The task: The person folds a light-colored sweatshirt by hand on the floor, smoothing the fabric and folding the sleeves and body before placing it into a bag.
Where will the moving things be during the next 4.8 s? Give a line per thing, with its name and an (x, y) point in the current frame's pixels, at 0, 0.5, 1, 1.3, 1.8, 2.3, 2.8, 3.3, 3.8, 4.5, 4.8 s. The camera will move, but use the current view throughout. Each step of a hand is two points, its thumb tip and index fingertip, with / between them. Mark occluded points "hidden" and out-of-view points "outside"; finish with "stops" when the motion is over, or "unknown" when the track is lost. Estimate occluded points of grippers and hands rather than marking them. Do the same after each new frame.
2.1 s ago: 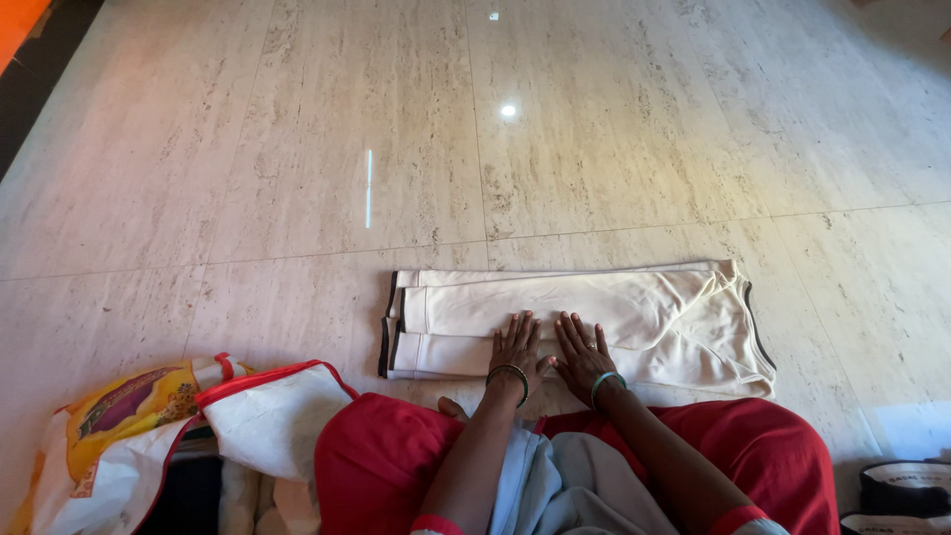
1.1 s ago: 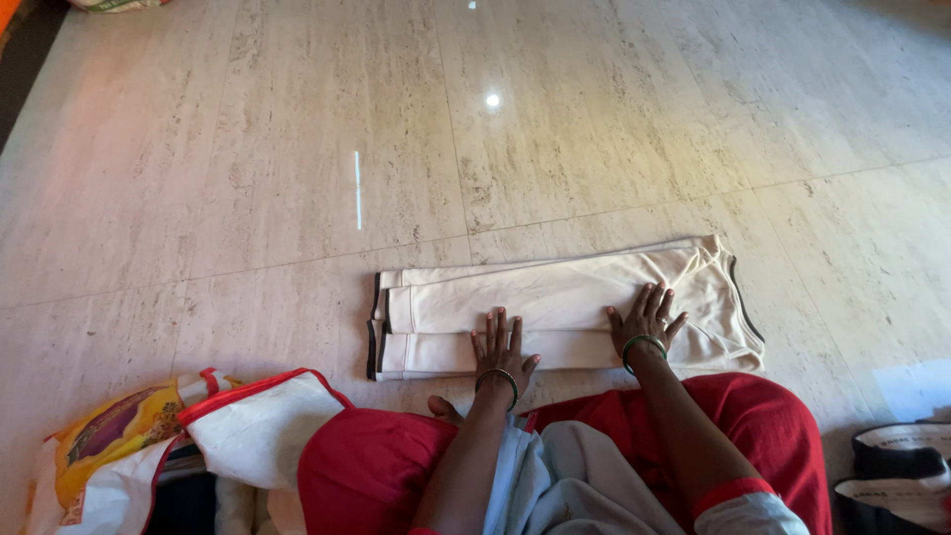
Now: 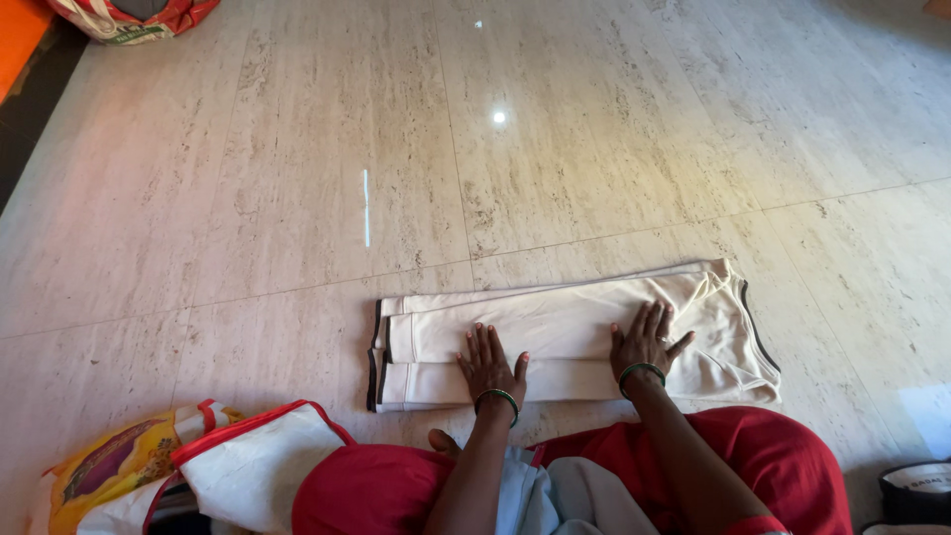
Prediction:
left hand: (526, 355)/(494, 324) (554, 353)/(537, 316) (543, 349)/(515, 315) (491, 341)/(469, 313) (547, 340)/(529, 308) (489, 323)/(472, 296) (470, 318)/(446, 294) (517, 337)/(497, 306) (410, 343)/(361, 348) (415, 351)/(396, 346) (424, 348)/(403, 330)
right hand: (610, 326)/(640, 300) (542, 350)/(547, 313) (562, 338)/(578, 303) (617, 319)/(640, 295) (559, 334)/(564, 300) (588, 311)/(600, 286) (611, 305)/(632, 282) (577, 324)/(582, 297) (600, 320)/(610, 294) (585, 317)/(602, 289) (480, 334)/(484, 294)

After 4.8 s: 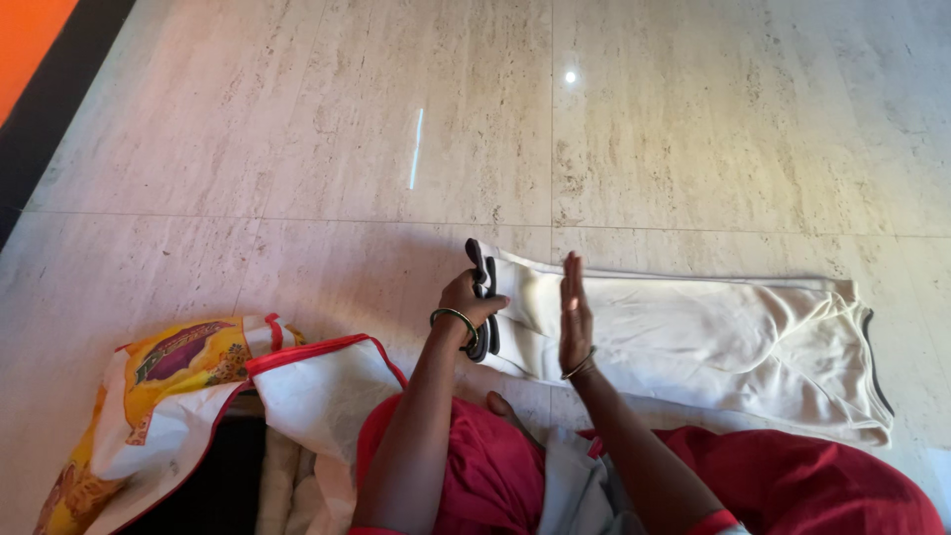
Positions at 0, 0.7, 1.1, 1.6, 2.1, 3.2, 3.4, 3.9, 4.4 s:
cream sweatshirt with dark trim: (672, 339) (718, 349) (691, 324) (655, 330) (657, 323) (652, 321) (657, 320) (665, 318) (662, 309)
left hand: (506, 302)/(485, 280) (683, 478)/(673, 423) (650, 430)/(659, 404) (618, 331)/(590, 292) (589, 330)/(562, 301) (595, 360)/(580, 337) (594, 360)/(581, 342) (594, 369)/(585, 356) (556, 306)/(540, 272)
right hand: (578, 299)/(584, 258) (667, 310)/(638, 311) (600, 299)/(602, 304) (539, 321)/(539, 315) (608, 321)/(607, 314) (620, 309)/(639, 279) (622, 309)/(647, 278) (546, 318)/(565, 279) (652, 299)/(649, 293)

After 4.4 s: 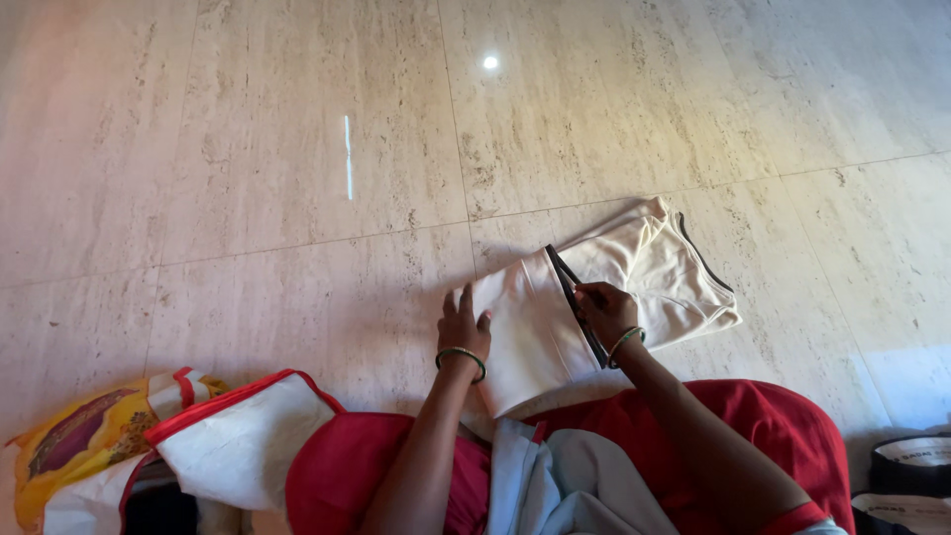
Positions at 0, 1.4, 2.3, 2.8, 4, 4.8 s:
cream sweatshirt with dark trim: (588, 305) (600, 314) (608, 312) (606, 318) (585, 309) (601, 306)
left hand: (487, 317)/(467, 286) (478, 310)/(462, 306) (534, 340)/(514, 302) (507, 339)/(490, 336) (655, 389)/(649, 320) (528, 363)/(553, 316)
right hand: (578, 297)/(576, 290) (586, 321)/(595, 312) (537, 312)/(552, 272) (535, 306)/(557, 273) (621, 261)/(628, 270) (633, 289)/(650, 284)

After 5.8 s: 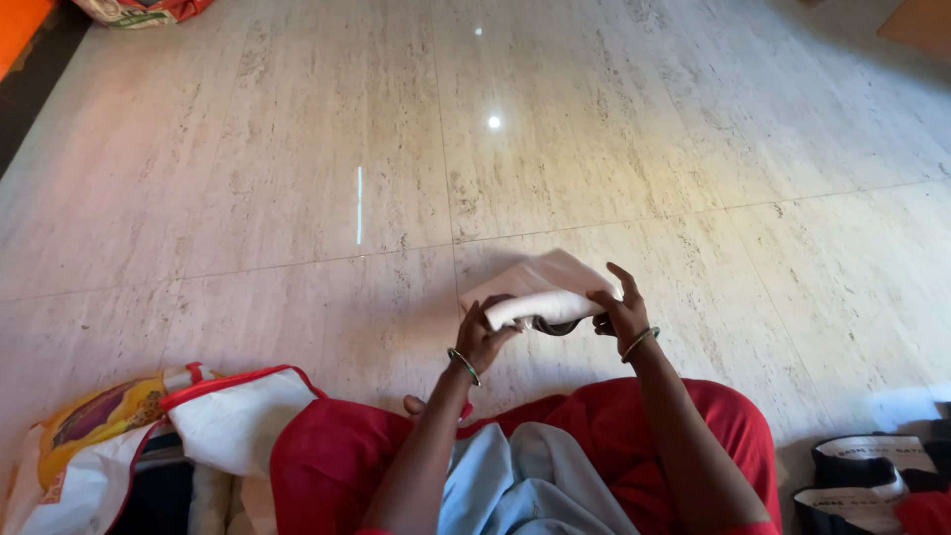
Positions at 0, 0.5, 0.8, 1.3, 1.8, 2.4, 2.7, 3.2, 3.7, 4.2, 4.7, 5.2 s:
cream sweatshirt with dark trim: (541, 293) (528, 338) (527, 341) (520, 333) stops
left hand: (514, 333)/(512, 302) (455, 293)/(456, 293) (470, 307)/(458, 307) (448, 307)/(447, 312) (471, 305)/(457, 316) (505, 321)/(469, 291) (551, 381)/(517, 331) (551, 389)/(522, 336) (557, 401)/(533, 344) (552, 403)/(529, 340) (546, 392)/(534, 337) (539, 395)/(535, 345)
right hand: (593, 295)/(600, 278) (568, 289)/(587, 275) (576, 298)/(582, 299) (557, 276)/(557, 283) (544, 287)/(556, 289) (534, 326)/(550, 292) (526, 339)/(544, 304) (537, 340)/(548, 316) (525, 324)/(549, 298) (527, 292)/(554, 267) (511, 361)/(528, 324) (515, 362)/(530, 325)

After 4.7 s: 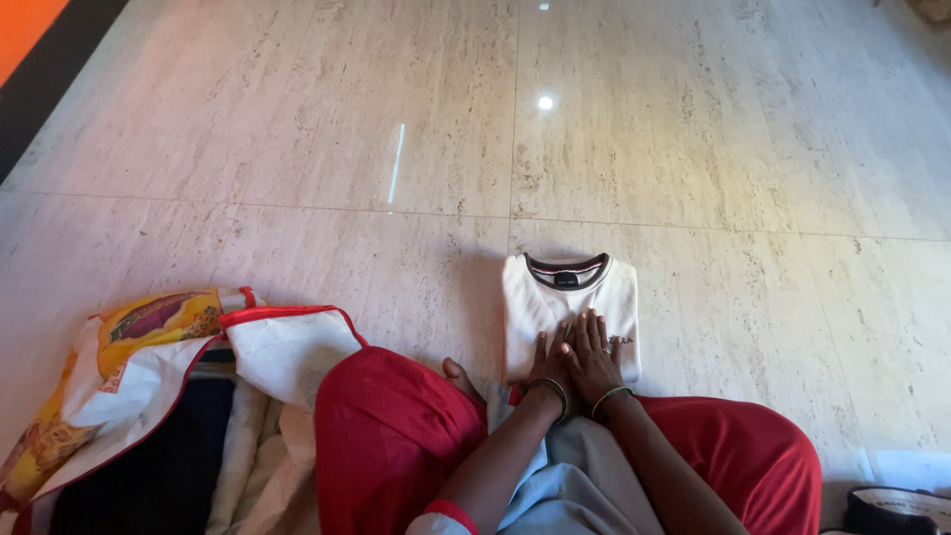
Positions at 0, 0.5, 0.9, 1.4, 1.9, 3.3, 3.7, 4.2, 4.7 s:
left hand: (597, 384)/(594, 328) (587, 387)/(592, 337) (572, 378)/(578, 345) (569, 394)/(575, 363) (584, 410)/(580, 368) (580, 434)/(573, 377) (590, 427)/(571, 377) (578, 417)/(574, 362) (582, 389)/(569, 340)
right hand: (564, 348)/(586, 315) (567, 350)/(587, 317) (573, 353)/(590, 322) (574, 357)/(589, 324) (552, 391)/(544, 354) (514, 344)/(515, 306) (540, 382)/(532, 345) (563, 319)/(575, 281) (586, 309)/(619, 291)

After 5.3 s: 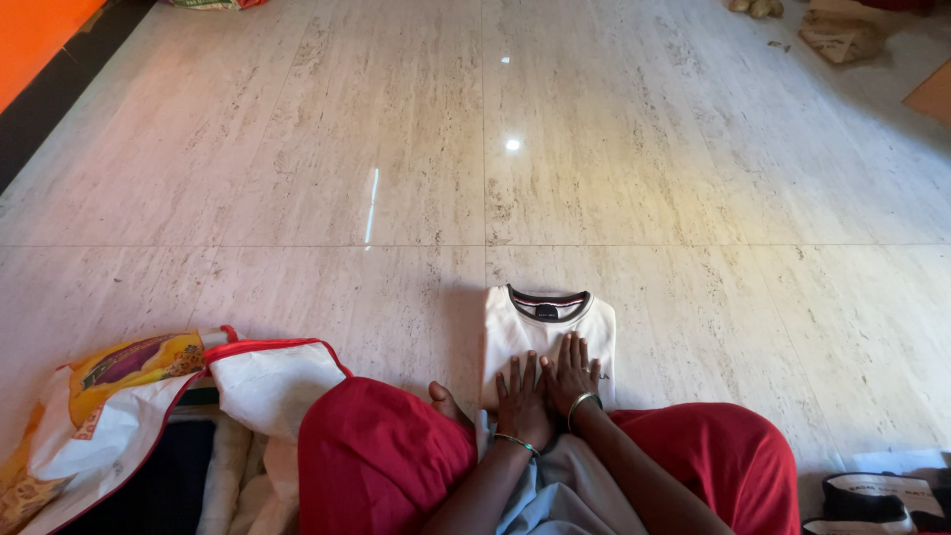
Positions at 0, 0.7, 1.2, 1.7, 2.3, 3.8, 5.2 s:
left hand: (559, 404)/(544, 358) (518, 368)/(490, 348) (507, 357)/(493, 372) (502, 355)/(494, 366) (503, 344)/(489, 339) (506, 323)/(485, 313) (520, 320)/(485, 306)
right hand: (543, 360)/(571, 334) (550, 347)/(575, 319) (527, 351)/(545, 317) (506, 363)/(505, 333) (630, 343)/(646, 344) (611, 324)/(609, 321) (582, 330)/(592, 308)

